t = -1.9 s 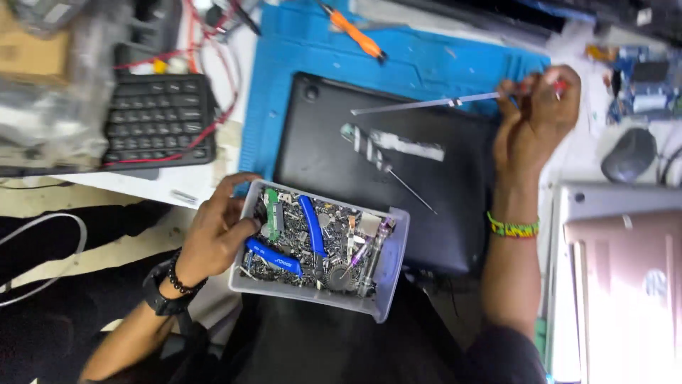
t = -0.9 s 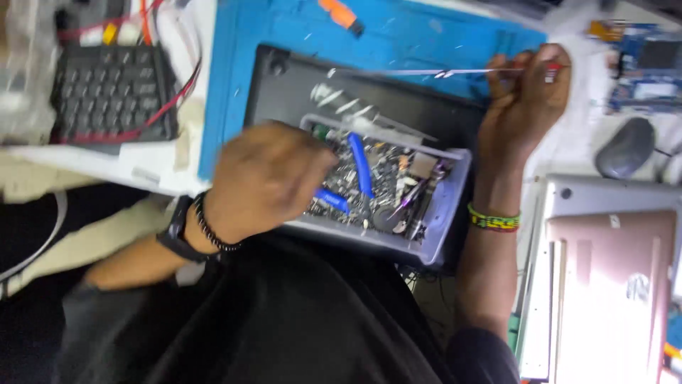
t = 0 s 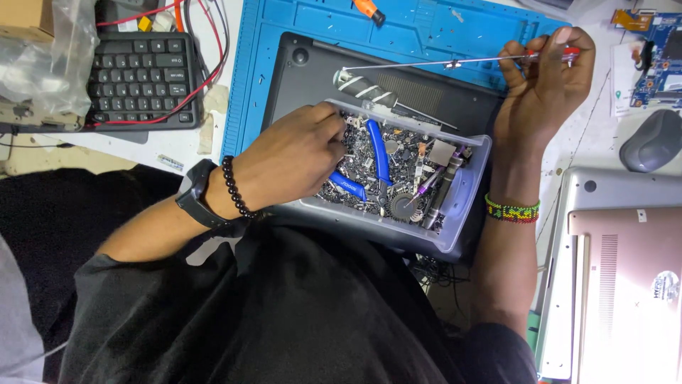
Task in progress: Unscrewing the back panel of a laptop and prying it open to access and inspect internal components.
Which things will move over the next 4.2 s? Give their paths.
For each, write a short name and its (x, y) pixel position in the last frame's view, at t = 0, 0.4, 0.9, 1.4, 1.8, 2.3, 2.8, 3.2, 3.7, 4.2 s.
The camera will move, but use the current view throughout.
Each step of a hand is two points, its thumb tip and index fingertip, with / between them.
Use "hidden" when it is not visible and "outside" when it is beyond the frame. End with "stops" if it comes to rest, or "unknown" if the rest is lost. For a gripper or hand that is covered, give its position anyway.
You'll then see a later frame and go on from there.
blue-handled cutters: (368, 171) (368, 171) (368, 171) (368, 171) (368, 171) (368, 171) (369, 180) (393, 168) (416, 142) (416, 142)
small black fan wheel: (403, 205) (403, 205) (403, 205) (403, 205) (403, 205) (403, 205) (403, 205) (430, 178) (454, 176) (454, 176)
left hand: (332, 160)/(327, 158) (342, 150)/(328, 151) (370, 178)/(368, 153) (340, 140)/(353, 132) (346, 131)/(338, 138) (373, 139)/(369, 145) (380, 166)/(380, 166) (392, 135)/(416, 139) (351, 157)/(343, 163) (333, 148)/(338, 154)
right hand: (565, 35)/(557, 37) (565, 33)/(556, 37) (561, 33)/(555, 37) (556, 38)/(553, 38) (554, 36)/(550, 38) (550, 41)/(547, 38) (549, 39)/(546, 37) (545, 44)/(546, 41) (544, 41)/(553, 25) (539, 40)/(553, 35)

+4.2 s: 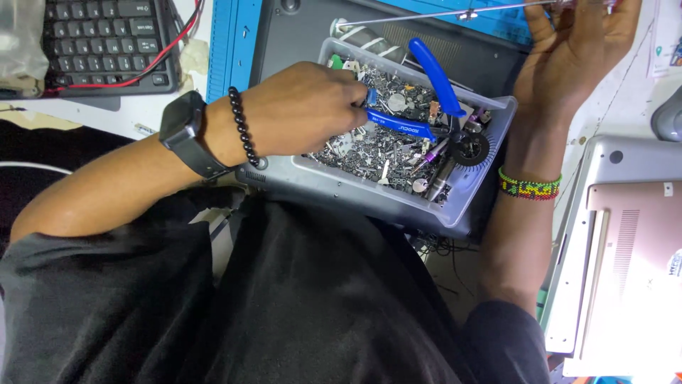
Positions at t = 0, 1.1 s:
left hand: (333, 115)/(338, 123) (345, 121)/(353, 124)

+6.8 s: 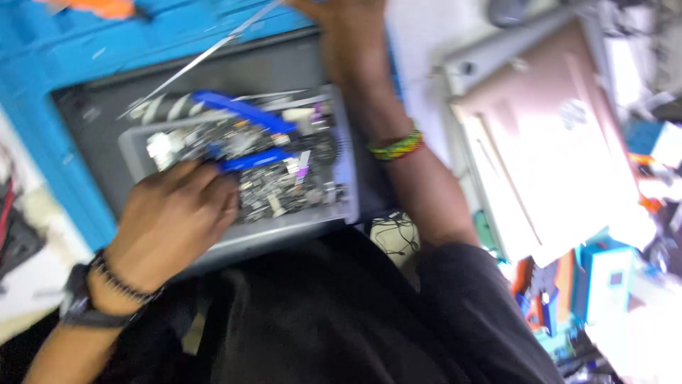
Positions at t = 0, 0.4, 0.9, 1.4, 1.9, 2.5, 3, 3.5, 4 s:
long red-handled screwdriver: (237, 33) (231, 25) (260, 23) (234, 25) (358, 144) (350, 164) (277, 155) (105, 171) outside
left hand: (232, 196)/(218, 204) (220, 211)/(212, 208) (230, 200)/(231, 199) (159, 176)/(173, 190) (125, 237)/(94, 243) (69, 276)/(84, 269) (41, 265)/(18, 278) (55, 302)/outside (63, 283)/(69, 282)
right hand: (301, 12)/outside outside outside outside (480, 153)/(475, 152) (504, 201)/(482, 157) (395, 135)/(399, 125) (65, 143)/(108, 105) outside

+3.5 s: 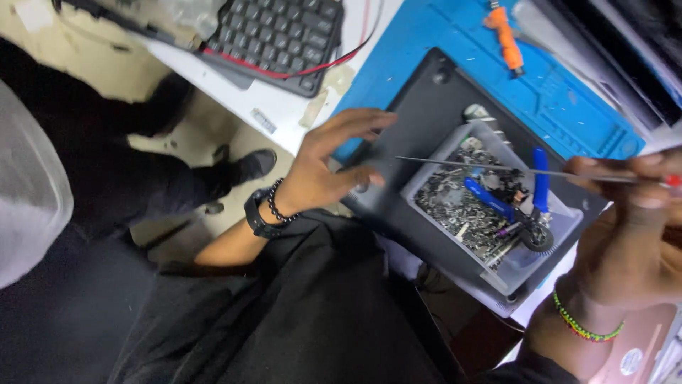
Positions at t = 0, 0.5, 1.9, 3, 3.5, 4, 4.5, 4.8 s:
long red-handled screwdriver: (549, 173) (485, 120) (428, 151) (426, 146) (427, 169) (428, 152) (429, 164) (418, 157)
left hand: (387, 179)/(390, 120) (338, 154)/(335, 156) (419, 152)/(430, 139) (446, 159)/(439, 134) (416, 152)/(427, 168) (444, 167)/(443, 134) (410, 160)/(449, 141) (408, 166)/(411, 164)
right hand: (650, 183)/(641, 175) (507, 99)/(508, 114) (397, 188)/(469, 113) (478, 103)/(523, 194) (480, 131)/(451, 124) (412, 177)/(519, 179) (438, 139)/(497, 178) (434, 139)/(440, 110)

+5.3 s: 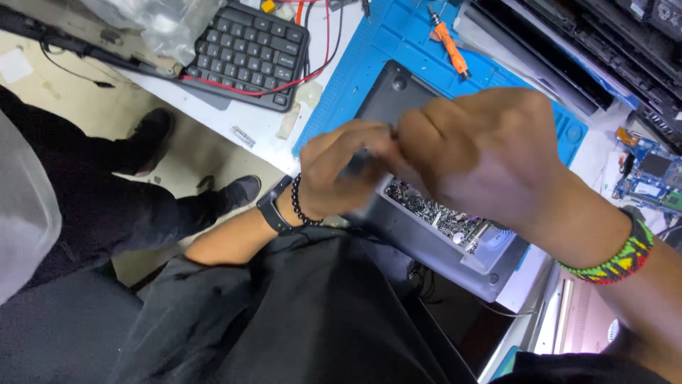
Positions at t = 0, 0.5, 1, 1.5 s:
long red-handled screwdriver: (384, 149) (387, 151) (396, 152) (361, 158)
left hand: (384, 147)/(389, 146) (395, 120)/(400, 155) (394, 160)/(373, 166) (384, 163)/(382, 132)
right hand: (372, 142)/(440, 158) (399, 144)/(413, 127) (388, 152)/(396, 129) (367, 150)/(423, 144)

